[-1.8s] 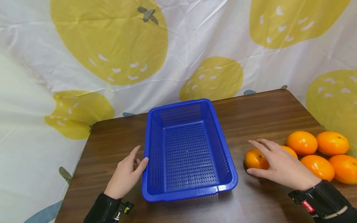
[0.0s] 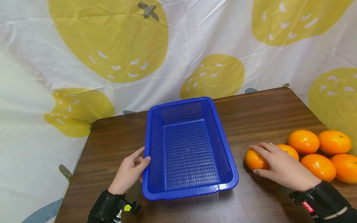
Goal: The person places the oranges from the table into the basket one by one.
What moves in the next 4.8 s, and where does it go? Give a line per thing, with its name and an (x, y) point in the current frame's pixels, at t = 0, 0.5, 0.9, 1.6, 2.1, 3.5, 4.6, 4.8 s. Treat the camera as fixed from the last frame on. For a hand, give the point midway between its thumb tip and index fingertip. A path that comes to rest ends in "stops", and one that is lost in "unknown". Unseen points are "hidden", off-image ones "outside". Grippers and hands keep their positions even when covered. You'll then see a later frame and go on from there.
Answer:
orange: (258, 159) (258, 154) (251, 143) (219, 144) (210, 155) (209, 169) stops
right hand: (243, 155) (241, 148) (236, 141) (208, 143) (198, 155) (198, 165) stops

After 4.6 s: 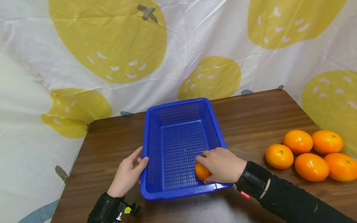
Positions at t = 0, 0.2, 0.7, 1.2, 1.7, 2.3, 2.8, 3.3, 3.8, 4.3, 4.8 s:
right hand: (196, 168) (195, 167) (194, 165) (193, 163) (194, 160) (202, 152) (221, 142) (234, 139) (241, 140) (247, 140) (251, 143)

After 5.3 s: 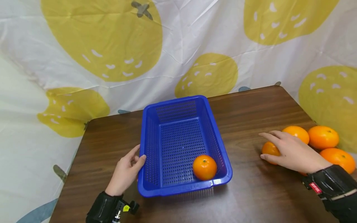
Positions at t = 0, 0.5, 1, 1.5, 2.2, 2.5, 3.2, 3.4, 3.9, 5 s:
orange: (274, 152) (274, 152) (274, 152) (274, 152) (272, 152) (271, 151) (258, 147) (255, 145) (243, 140) (212, 140)
right hand: (250, 141) (252, 144) (253, 147) (253, 147) (252, 147) (250, 147) (239, 143) (236, 142) (226, 139) (201, 142)

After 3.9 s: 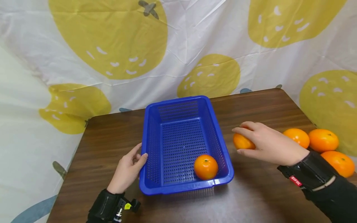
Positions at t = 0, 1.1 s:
orange: (246, 140) (216, 140)
right hand: (228, 139) (203, 141)

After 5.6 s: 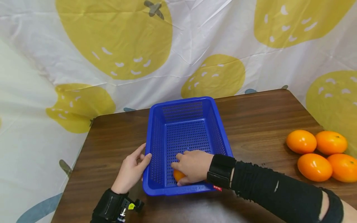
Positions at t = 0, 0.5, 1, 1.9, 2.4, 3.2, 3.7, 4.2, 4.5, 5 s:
right hand: (172, 171) (173, 170) (172, 167) (176, 160) (190, 152) (230, 143) (252, 145) (266, 148) (269, 150) (276, 153)

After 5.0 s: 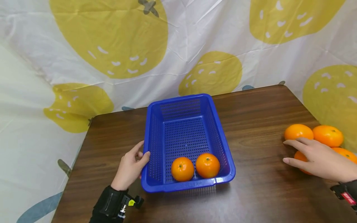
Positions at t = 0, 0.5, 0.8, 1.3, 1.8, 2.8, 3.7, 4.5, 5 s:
orange: (310, 162) (310, 162) (309, 161) (307, 162) (305, 163) (303, 162) (292, 158) (275, 150) (266, 146)
right hand: (273, 148) (278, 151) (280, 154) (282, 157) (282, 158) (280, 156) (269, 153) (255, 146) (245, 142)

